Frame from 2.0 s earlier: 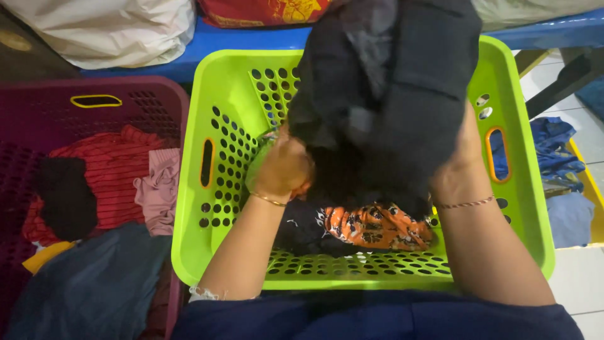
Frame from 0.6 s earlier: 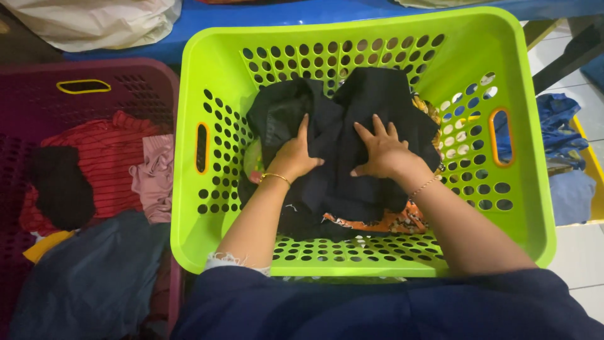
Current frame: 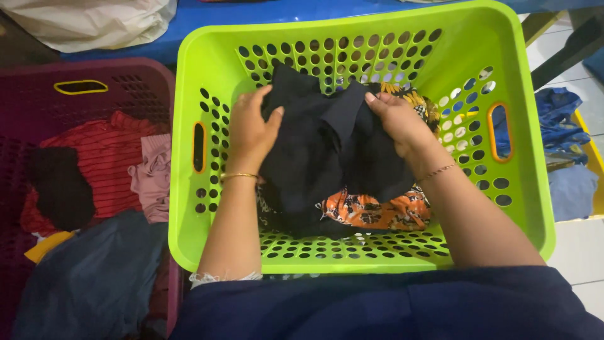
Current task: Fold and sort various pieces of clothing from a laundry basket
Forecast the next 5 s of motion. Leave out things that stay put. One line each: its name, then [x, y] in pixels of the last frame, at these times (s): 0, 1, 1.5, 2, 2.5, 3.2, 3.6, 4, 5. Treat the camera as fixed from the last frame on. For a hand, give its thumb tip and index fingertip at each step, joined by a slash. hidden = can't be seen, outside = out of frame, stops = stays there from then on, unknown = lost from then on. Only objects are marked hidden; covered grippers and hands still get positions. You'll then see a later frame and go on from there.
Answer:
left hand: [278, 106]/[272, 86] [337, 133]/[322, 106] [334, 131]/[320, 105] [328, 122]/[328, 116] [332, 121]/[332, 121] [314, 122]/[315, 114] [306, 111]/[308, 104] [312, 110]/[314, 104] [311, 111]/[311, 111]
right hand: [365, 94]/[364, 104] [331, 126]/[340, 116] [349, 110]/[347, 110] [365, 92]/[360, 101] [378, 84]/[374, 94] [412, 72]/[397, 81] [339, 124]/[346, 91] [344, 138]/[340, 122] [341, 133]/[339, 120]

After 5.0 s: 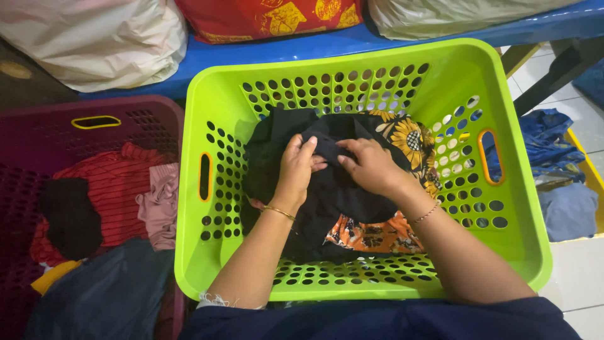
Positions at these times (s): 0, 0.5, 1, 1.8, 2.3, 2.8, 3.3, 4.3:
black shorts: [327, 170] [325, 168] [322, 153] [323, 160] [337, 141] [338, 150] [343, 140] [344, 156]
left hand: [313, 140]/[313, 140] [303, 132]/[304, 134] [367, 186]/[330, 135] [265, 121]/[267, 113] [223, 114]/[218, 106] [312, 130]/[307, 110] [302, 142]/[306, 124] [339, 157]/[319, 127]
right hand: [342, 160]/[339, 147] [347, 154]/[349, 146] [352, 138]/[360, 133] [371, 184]/[377, 156] [457, 100]/[455, 101] [351, 137]/[349, 132] [431, 102]/[412, 112] [376, 121]/[372, 120]

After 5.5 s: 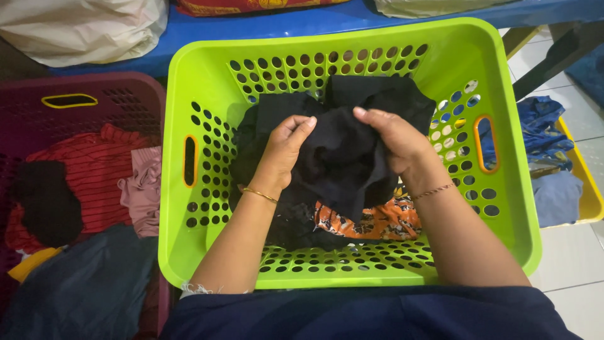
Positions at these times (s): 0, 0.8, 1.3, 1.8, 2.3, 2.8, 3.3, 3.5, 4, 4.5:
black shorts: [338, 146] [339, 144] [331, 148] [333, 144] [332, 149] [345, 143] [352, 144] [350, 144] [353, 144] [339, 153]
left hand: [312, 121]/[313, 123] [326, 136]/[320, 114] [280, 147]/[252, 134] [345, 167]/[344, 155] [270, 132]/[260, 122] [307, 132]/[291, 106] [324, 129]/[316, 110] [321, 127]/[315, 109] [344, 152]/[334, 126] [255, 97]/[253, 84]
right hand: [359, 111]/[358, 118] [331, 170]/[330, 114] [377, 121]/[395, 81] [327, 142]/[339, 127] [404, 102]/[407, 84] [398, 101]/[395, 85] [309, 164]/[328, 110] [325, 147]/[339, 111] [375, 110]/[381, 84] [417, 81]/[412, 87]

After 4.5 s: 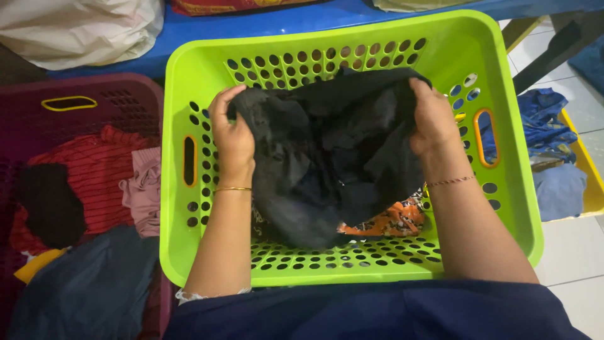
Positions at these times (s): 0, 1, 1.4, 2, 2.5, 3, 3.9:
black shorts: [335, 151] [345, 148] [348, 149] [355, 139] [358, 145] [356, 145] [331, 118]
left hand: [249, 97]/[247, 84] [293, 105]/[268, 86] [321, 151]/[307, 129] [300, 120]/[295, 108] [313, 128]/[309, 117] [318, 133]/[315, 123] [277, 137]/[267, 107]
right hand: [412, 76]/[407, 82] [343, 116]/[343, 116] [370, 100]/[367, 100] [316, 170]/[320, 131] [420, 141]/[426, 140] [381, 137]/[397, 123] [326, 190]/[311, 170]

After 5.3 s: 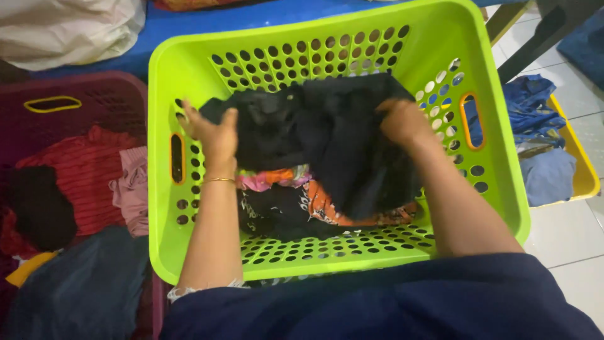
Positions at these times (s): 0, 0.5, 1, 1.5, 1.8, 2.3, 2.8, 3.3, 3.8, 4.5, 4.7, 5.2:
black shorts: [326, 134] [326, 138] [322, 140] [296, 140] [291, 138] [319, 125] [361, 103] [306, 94] [302, 130] [316, 110] [291, 83] [330, 121]
left hand: [236, 109]/[185, 100] [278, 156]/[276, 125] [228, 113]/[218, 96] [192, 118]/[169, 90] [214, 119]/[199, 89] [245, 106]/[216, 82] [256, 152]/[282, 131] [197, 61]/[176, 9] [230, 100]/[196, 57] [257, 70]/[249, 38] [225, 32]/outside [277, 63]/[215, 37]
right hand: [389, 123]/[379, 111] [355, 152]/[354, 104] [394, 101]/[390, 86] [388, 121]/[377, 99] [329, 141]/[351, 87] [358, 105]/[347, 104] [432, 28]/[394, 29] [398, 35]/[376, 28] [370, 86]/[362, 86] [417, 35]/[371, 57] [409, 64]/[335, 56] [412, 45]/[435, 15]

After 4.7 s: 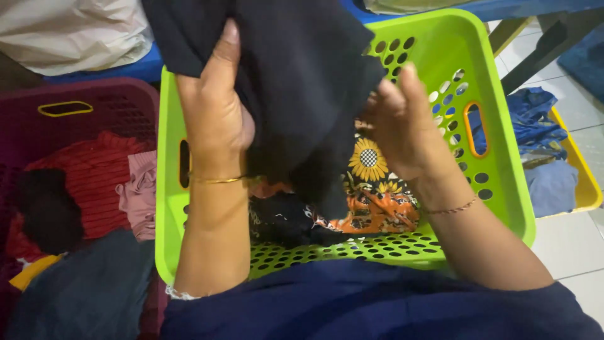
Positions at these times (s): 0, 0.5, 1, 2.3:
black shorts: [297, 85] [333, 124] [290, 107] [354, 137]
left hand: [237, 37]/[209, 1] [283, 67]/[223, 43] [223, 33]/outside [277, 119]/[268, 110]
right hand: [410, 67]/[339, 61] [413, 51]/[434, 24] [371, 102]/[378, 54] [430, 107]/[427, 109]

